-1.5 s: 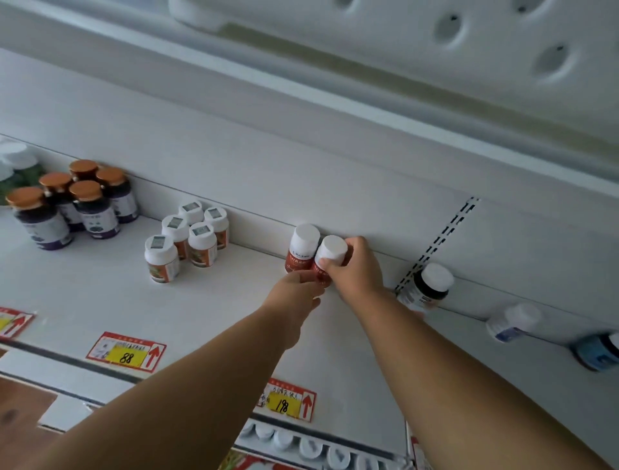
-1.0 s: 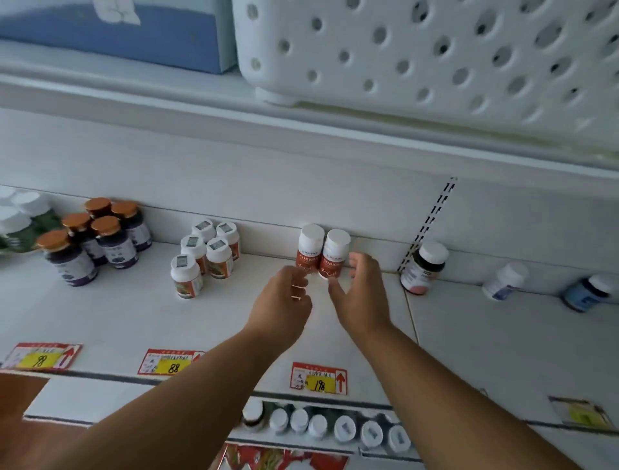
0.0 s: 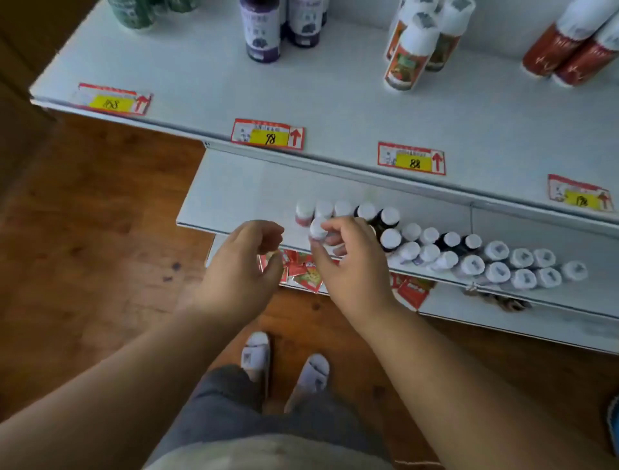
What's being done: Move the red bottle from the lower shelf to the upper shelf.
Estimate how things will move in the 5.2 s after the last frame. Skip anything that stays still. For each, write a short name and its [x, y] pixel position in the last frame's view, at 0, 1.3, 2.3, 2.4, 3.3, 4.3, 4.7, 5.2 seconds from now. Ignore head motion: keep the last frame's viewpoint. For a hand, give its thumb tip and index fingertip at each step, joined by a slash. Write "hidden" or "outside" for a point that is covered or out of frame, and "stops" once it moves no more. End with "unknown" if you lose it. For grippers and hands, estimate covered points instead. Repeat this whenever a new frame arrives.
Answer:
red bottle with white cap: [318, 231] [291, 257] [450, 148] [502, 140] [574, 96] [584, 55] stops
left hand: [277, 256]/[280, 234] [275, 259]/[275, 255] [445, 127]/[441, 127] [521, 114]/[501, 114] [612, 85]/[597, 60] [604, 55]/[612, 31] [399, 118]/[424, 85] [262, 219]/[267, 196]
right hand: [314, 245]/[322, 229] [300, 260]/[300, 248] [511, 170]/[508, 129] [576, 154]/[583, 118] outside outside [451, 94]/[478, 64] [301, 201]/[307, 178]

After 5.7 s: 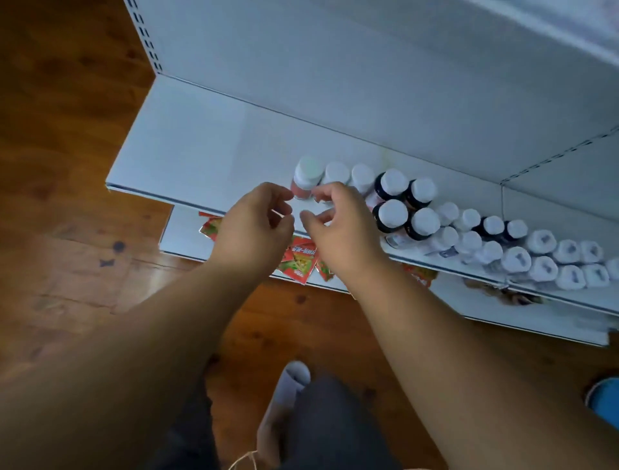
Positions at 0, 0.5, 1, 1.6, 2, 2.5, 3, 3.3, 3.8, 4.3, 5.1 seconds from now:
red bottle with white cap: [306, 177] [298, 183] [279, 273] hidden hidden outside outside outside outside stops
left hand: [286, 213]/[290, 194] [285, 195]/[282, 174] [233, 255]/[253, 247] unknown
right hand: [303, 210]/[311, 192] [303, 182]/[301, 159] [309, 246]/[326, 250] unknown

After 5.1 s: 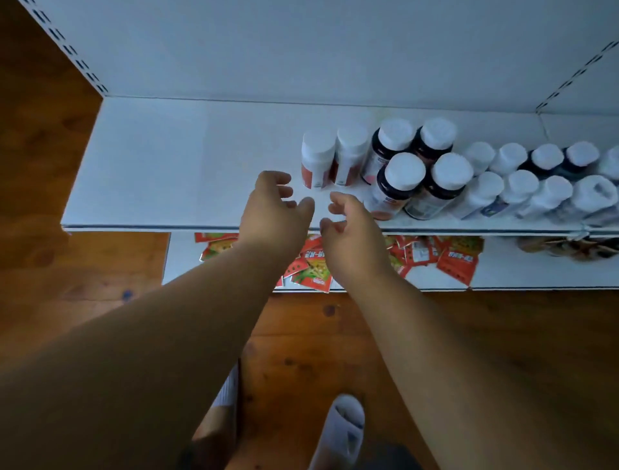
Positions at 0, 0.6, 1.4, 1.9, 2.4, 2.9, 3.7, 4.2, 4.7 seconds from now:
left hand: [310, 196]/[290, 175] [311, 154]/[293, 149] unknown
right hand: [324, 216]/[329, 191] [332, 194]/[326, 191] unknown

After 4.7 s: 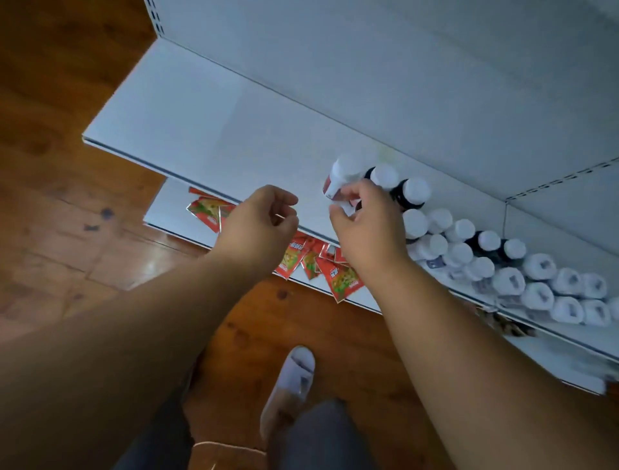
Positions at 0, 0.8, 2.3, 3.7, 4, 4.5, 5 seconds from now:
red bottle with white cap: [341, 178] [333, 178] hidden outside outside stops
left hand: [292, 210]/[295, 199] [303, 195]/[301, 175] unknown
right hand: [331, 203]/[338, 194] [332, 185]/[347, 152] unknown

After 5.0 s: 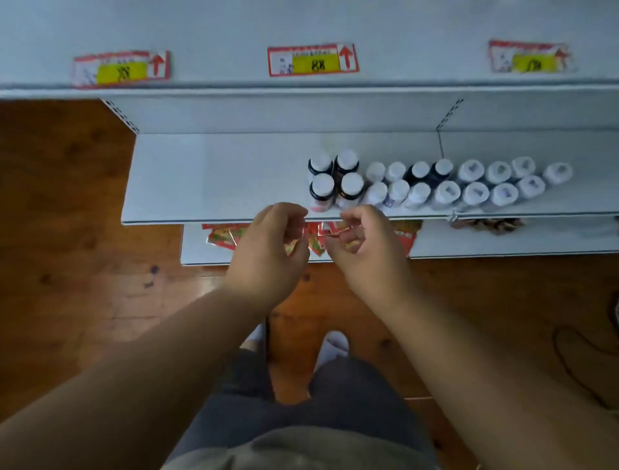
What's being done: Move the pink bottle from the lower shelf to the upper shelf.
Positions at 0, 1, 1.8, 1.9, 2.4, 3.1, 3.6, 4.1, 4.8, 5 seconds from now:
dark bottle with pink label: [322, 192] [305, 208] outside hidden hidden outside outside outside outside outside
left hand: [301, 238]/[303, 213] [301, 198]/[299, 200] [443, 157]/[463, 139] [492, 88]/[537, 70] unknown
right hand: [323, 236]/[337, 211] [316, 208]/[319, 198] [568, 182]/[531, 144] outside unknown

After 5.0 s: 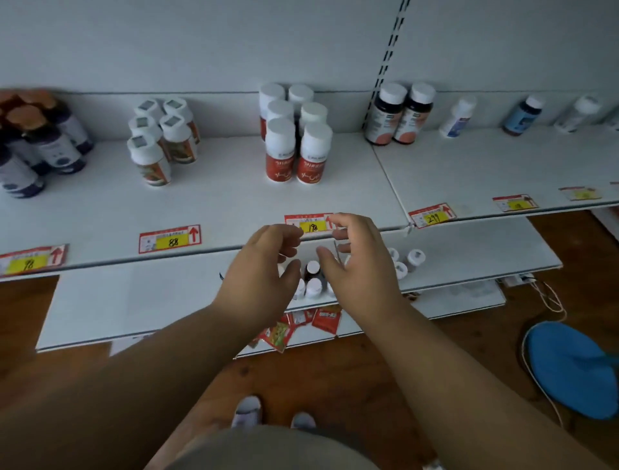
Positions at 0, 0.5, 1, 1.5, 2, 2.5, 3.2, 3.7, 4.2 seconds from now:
dark bottle with pink label: [253, 293] [253, 293] [253, 293] [248, 298] [177, 367] [131, 317] [309, 221] [465, 140] [425, 123]
left hand: [297, 261]/[301, 232] [255, 308]/[258, 284] [215, 324]/[218, 309] [221, 316]/[226, 301] [155, 364]/[179, 354] [97, 340]/[155, 291] [288, 220]/[302, 220] [440, 169]/[436, 149] [402, 155]/[395, 141]
right hand: [318, 247]/[330, 215] [273, 298]/[280, 275] [240, 316]/[246, 302] [247, 293]/[254, 280] [198, 341]/[200, 322] [165, 277]/[189, 239] [325, 195]/[341, 177] [441, 159]/[442, 125] [408, 140]/[411, 122]

